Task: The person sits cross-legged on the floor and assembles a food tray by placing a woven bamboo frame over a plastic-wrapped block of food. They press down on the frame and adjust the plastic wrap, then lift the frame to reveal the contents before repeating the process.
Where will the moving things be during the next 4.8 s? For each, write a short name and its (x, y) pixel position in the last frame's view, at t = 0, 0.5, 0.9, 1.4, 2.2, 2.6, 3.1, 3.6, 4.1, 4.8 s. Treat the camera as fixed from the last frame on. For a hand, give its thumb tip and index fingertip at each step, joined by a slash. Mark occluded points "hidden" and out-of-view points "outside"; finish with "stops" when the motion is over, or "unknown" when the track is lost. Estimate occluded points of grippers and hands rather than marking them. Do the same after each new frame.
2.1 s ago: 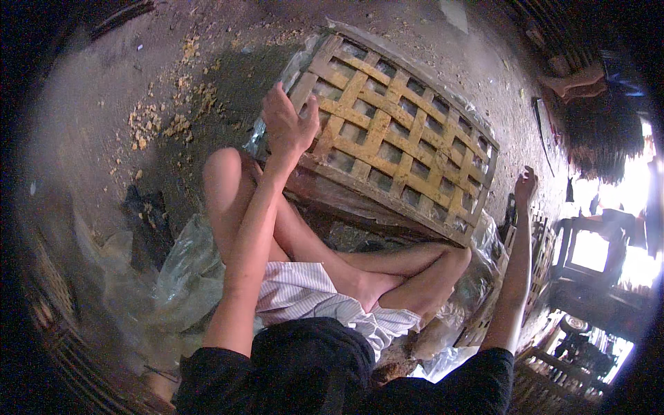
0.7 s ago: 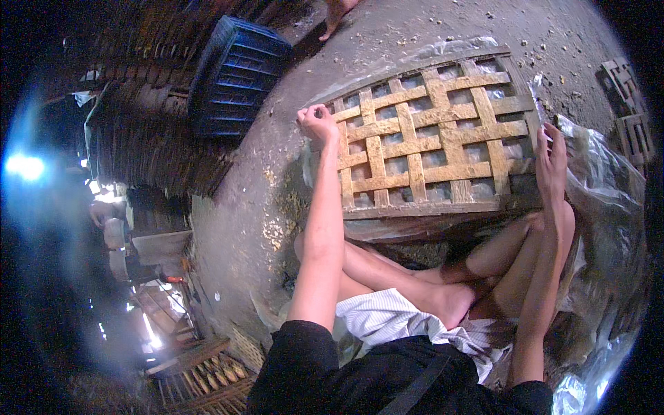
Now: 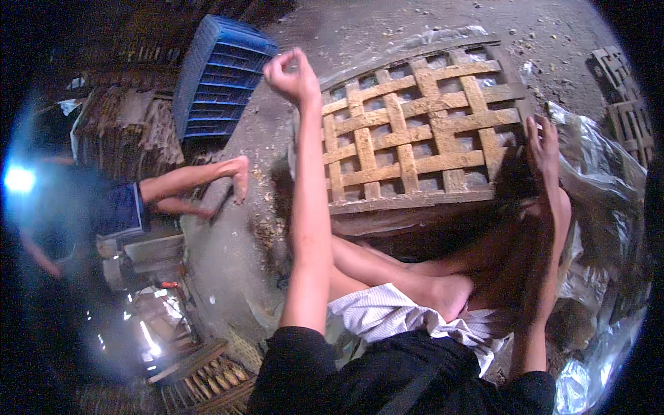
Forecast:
left hand: (296, 54)/(292, 61) (451, 44)/(457, 26) (443, 52)/(473, 47) (441, 52)/(458, 47) (403, 36)/(406, 27) (409, 34)/(410, 13) (427, 49)/(452, 50) (426, 50)/(443, 48) (432, 52)/(444, 45) (423, 53)/(438, 49)

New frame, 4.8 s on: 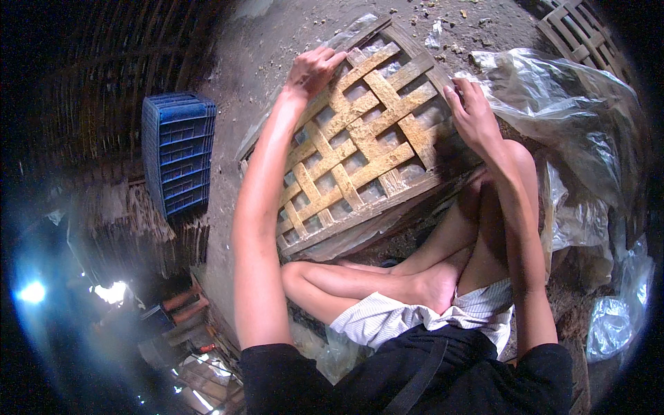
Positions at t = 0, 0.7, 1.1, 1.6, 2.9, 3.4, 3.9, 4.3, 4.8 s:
left hand: (333, 62)/(346, 53) (230, 45)/(228, 31) (319, 110)/(309, 103) (282, 212)/(261, 202) (267, 219)/(262, 217) (270, 221)/(270, 218) (278, 214)/(278, 216) (316, 228)/(307, 222) (313, 220)/(310, 221)
right hand: (447, 88)/(453, 81) (447, 91)/(454, 86) (449, 88)/(458, 81) (447, 83)/(454, 63) (297, 129)/(296, 126) (431, 26)/(440, 21) (561, 139)/(566, 141) (510, 133)/(511, 130) (508, 135)/(511, 126)

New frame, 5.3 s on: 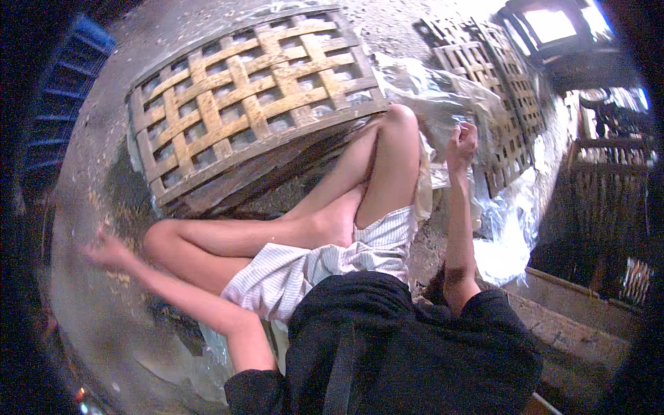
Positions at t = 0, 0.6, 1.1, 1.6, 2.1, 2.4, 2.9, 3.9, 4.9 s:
translucent plastic sheet: (446, 95) (446, 95) (471, 107) (513, 100) (508, 94) (469, 82) (261, 91) (240, 113) (241, 114)
left hand: (97, 226)/(90, 230) (115, 199)/(110, 198) (114, 196)/(112, 193) (121, 188)/(120, 185) (124, 187)/(123, 185) (113, 193)/(112, 190) (131, 184)/(133, 178) (150, 173)/(143, 165) (140, 168)/(129, 164)
right hand: (455, 125)/(463, 123) (486, 143)/(488, 147) (537, 115)/(536, 116) (594, 94)/(592, 87) (588, 66)/(585, 60) (486, 9)/(484, 2) (153, 166)/(149, 149) (294, 139)/(294, 131) (368, 51)/(373, 53)

